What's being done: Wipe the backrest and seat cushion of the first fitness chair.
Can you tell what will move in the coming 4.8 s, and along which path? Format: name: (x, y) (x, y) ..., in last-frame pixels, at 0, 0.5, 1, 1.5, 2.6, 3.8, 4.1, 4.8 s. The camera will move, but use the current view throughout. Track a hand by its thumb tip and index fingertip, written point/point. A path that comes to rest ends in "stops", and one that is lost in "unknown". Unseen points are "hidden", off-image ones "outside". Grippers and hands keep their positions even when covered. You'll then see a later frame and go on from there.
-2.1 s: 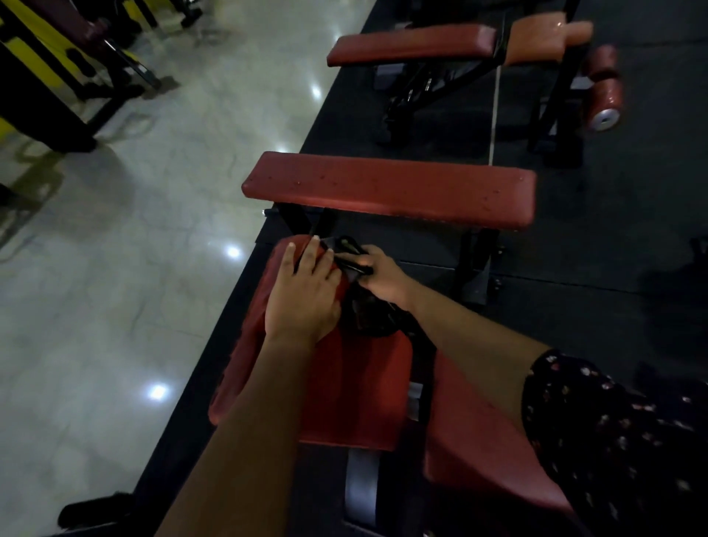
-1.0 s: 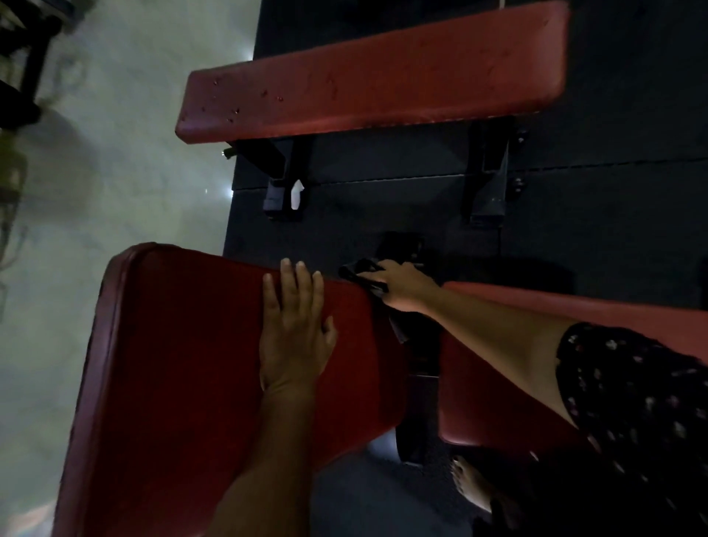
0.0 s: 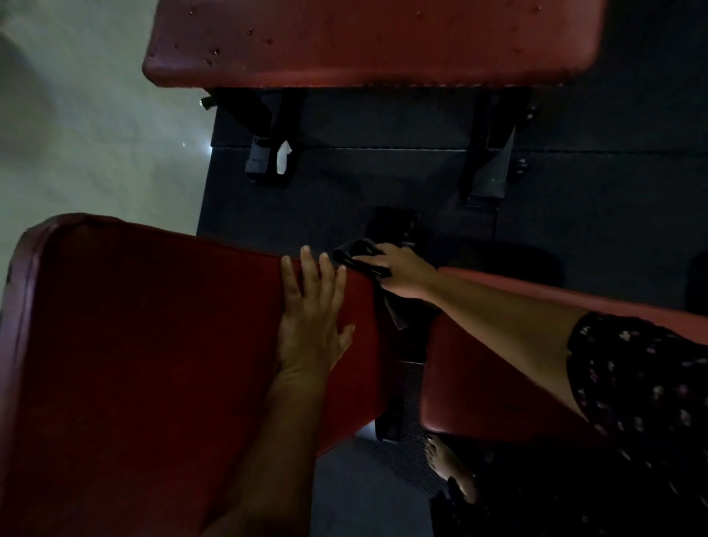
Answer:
dark grey cleaning cloth: (372, 269) (410, 317) (414, 368) (380, 445) outside outside (253, 530) outside
left hand: (357, 317)/(348, 253) (357, 319)/(348, 255) (358, 323)/(353, 270) (324, 395)/(328, 355) outside/(8, 528) outside outside outside
right hand: (382, 276)/(361, 254) (399, 298)/(399, 272) (406, 361)/(409, 331) (383, 419)/(391, 388) (284, 509)/(267, 507) outside/(210, 535) outside/(241, 528) outside

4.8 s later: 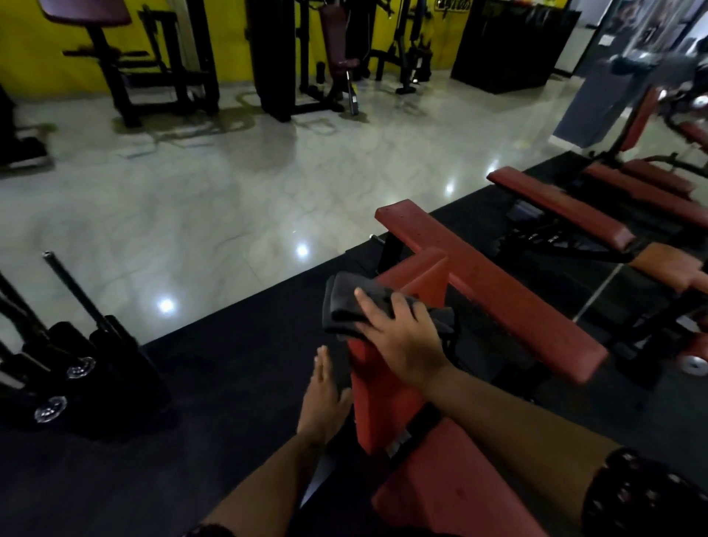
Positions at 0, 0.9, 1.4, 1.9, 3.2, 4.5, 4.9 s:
dark grey cleaning cloth: (374, 310) (419, 263) (441, 247) (463, 279) outside (417, 498) (409, 496)
left hand: (356, 381)/(325, 342) (392, 322)/(371, 284) (409, 306)/(411, 259) (401, 321)/(424, 293) outside/(541, 510) (394, 532)/(377, 478) outside/(392, 482)
right hand: (372, 320)/(360, 311) (438, 280)/(407, 263) (456, 270)/(432, 244) (480, 305)/(464, 276) outside (418, 510)/(395, 489) (406, 517)/(387, 496)

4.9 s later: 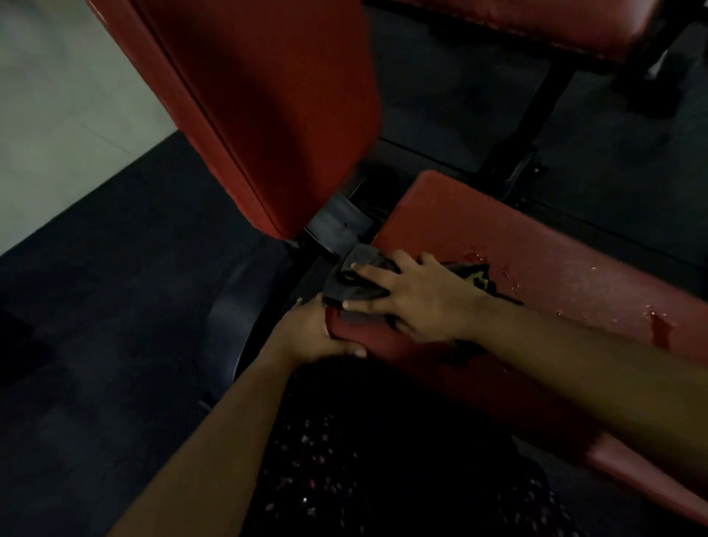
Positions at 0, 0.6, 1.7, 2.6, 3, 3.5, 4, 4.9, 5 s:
dark grey cleaning cloth: (382, 283) (380, 293) (451, 202) (479, 201) (474, 234) (431, 331) (439, 359) (507, 254) (521, 229)
left hand: (376, 359)/(354, 285) (372, 343)/(295, 292) (399, 301)/(382, 254) (397, 302)/(384, 261) (397, 291)/(403, 254) (375, 268)/(392, 252) (406, 255)/(426, 241) (452, 258)/(449, 222) (454, 260)/(451, 226)
right hand: (386, 319)/(341, 297) (376, 309)/(332, 298) (436, 211)/(400, 197) (466, 206)/(447, 175) (470, 242)/(433, 216) (432, 353)/(390, 316) (440, 377)/(396, 348) (499, 240)/(478, 216) (513, 223)/(495, 200)

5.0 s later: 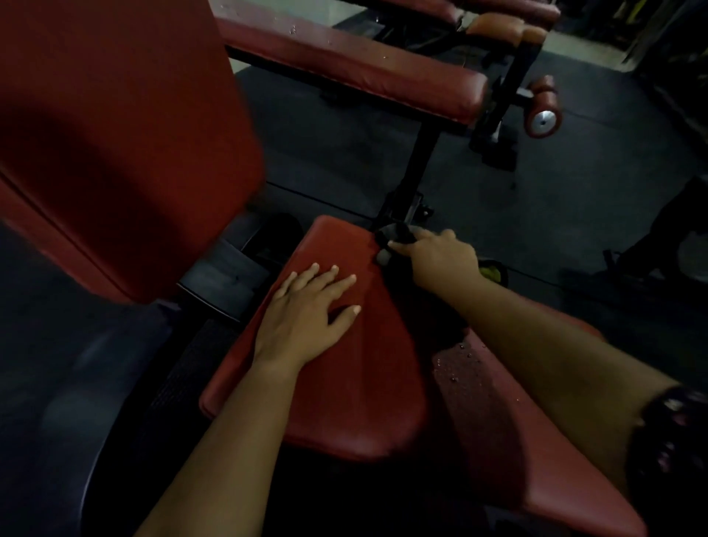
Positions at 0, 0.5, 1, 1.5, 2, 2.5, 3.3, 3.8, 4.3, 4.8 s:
dark grey cleaning cloth: (418, 266) (441, 266) (446, 280) (438, 334) (425, 424) (485, 392) (490, 316) (513, 303) (516, 309) (525, 459)
left hand: (357, 305)/(352, 268) (358, 309)/(353, 279) (357, 312)/(353, 262) (375, 305)/(379, 270) (379, 298)/(381, 272) (423, 326)/(438, 300) (436, 327)/(434, 287) (452, 344)/(456, 304) (451, 344)/(449, 306) (437, 336)/(449, 307)
right hand: (410, 261)/(391, 240) (428, 258)/(416, 241) (432, 278)/(419, 258) (420, 328)/(403, 301) (418, 447)/(383, 397) (481, 398)/(449, 352) (474, 303)/(467, 281) (499, 293)/(488, 273) (506, 302)/(501, 285) (540, 492)/(484, 423)

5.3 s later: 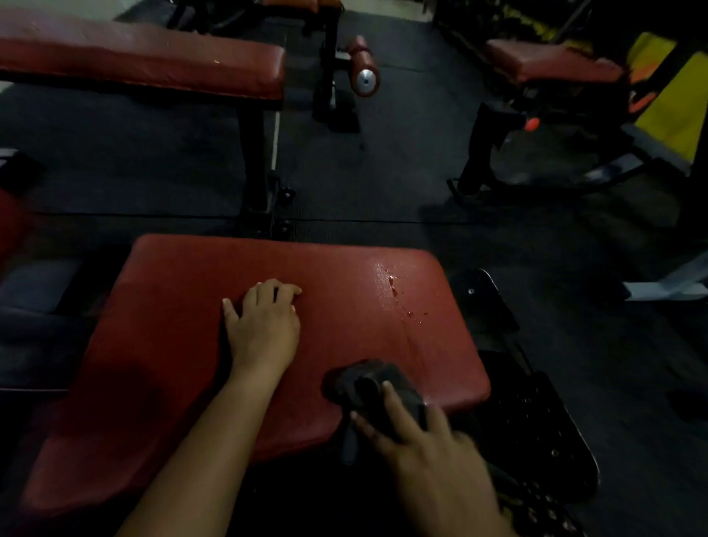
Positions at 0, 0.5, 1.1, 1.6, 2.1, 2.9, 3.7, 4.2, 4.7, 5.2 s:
dark grey cleaning cloth: (378, 404) (424, 392) (420, 323) (397, 268) (418, 248) (472, 280) (107, 265) (126, 234) (231, 230) (311, 241)
left hand: (288, 303)/(294, 284) (306, 302)/(293, 278) (357, 312)/(347, 269) (364, 311)/(352, 279) (366, 312)/(354, 279) (368, 314)/(359, 281) (192, 297)/(102, 309) (197, 296)/(115, 292) (228, 293)/(169, 272) (229, 295)/(171, 273)
right hand: (404, 460)/(364, 437) (445, 435)/(397, 388) (421, 328)/(394, 300) (390, 275)/(370, 255) (416, 251)/(391, 233) (471, 278)/(455, 240) (114, 267)/(77, 276) (120, 244)/(104, 247) (218, 221)/(200, 231) (285, 232)/(281, 229)

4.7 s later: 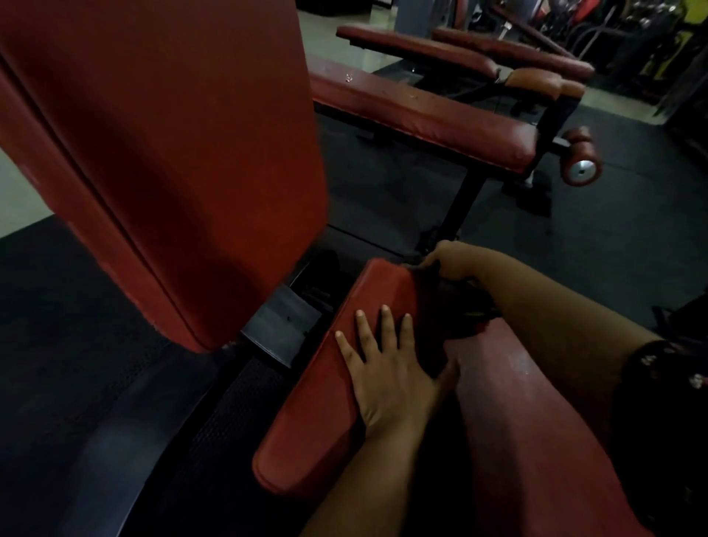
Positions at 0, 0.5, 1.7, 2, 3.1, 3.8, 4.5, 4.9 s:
dark grey cleaning cloth: (448, 282) (526, 327) (684, 402) outside outside outside outside outside
left hand: (458, 353)/(402, 305) (458, 356)/(404, 306) (686, 466)/(664, 394) (694, 470)/(666, 399) outside outside/(661, 480) (523, 497)/(528, 435) (395, 445)/(404, 388)
right hand: (443, 270)/(417, 271) (504, 307)/(494, 300) (704, 421)/(658, 387) outside/(698, 423) outside outside outside outside

